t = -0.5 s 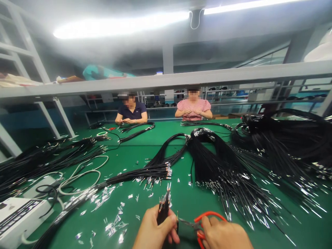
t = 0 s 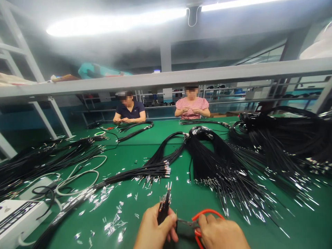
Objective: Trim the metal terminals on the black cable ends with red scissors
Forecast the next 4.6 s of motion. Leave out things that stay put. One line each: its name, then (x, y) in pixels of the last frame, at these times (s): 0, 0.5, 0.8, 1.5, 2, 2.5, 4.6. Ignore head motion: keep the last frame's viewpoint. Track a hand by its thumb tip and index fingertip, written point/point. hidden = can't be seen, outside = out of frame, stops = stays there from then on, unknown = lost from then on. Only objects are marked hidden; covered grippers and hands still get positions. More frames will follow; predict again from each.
red-handled scissors: hidden (197, 228) (203, 211) (201, 210) (202, 210) (203, 214) hidden
bundle of black cables with metal terminals: (164, 210) (166, 211) (169, 214) (174, 220) (176, 219) (172, 218) (162, 210)
left hand: (178, 212)/(175, 220) (181, 214)/(176, 222) (186, 220)/(179, 222) (190, 228)/(182, 234) (191, 231)/(191, 245) (187, 230)/(184, 238) (177, 213)/(178, 229)

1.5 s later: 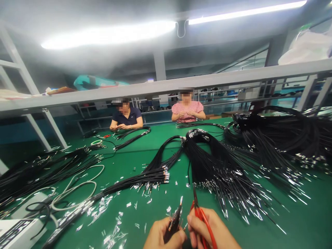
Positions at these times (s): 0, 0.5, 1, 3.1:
bundle of black cables with metal terminals: (173, 225) (175, 224) (171, 224) (161, 216)
left hand: (189, 232)/(182, 239) (189, 235)/(190, 248) (186, 234)/(184, 242) (175, 218)/(177, 234)
right hand: (185, 213)/(189, 230) (187, 215)/(189, 232) (185, 220)/(190, 231) unknown

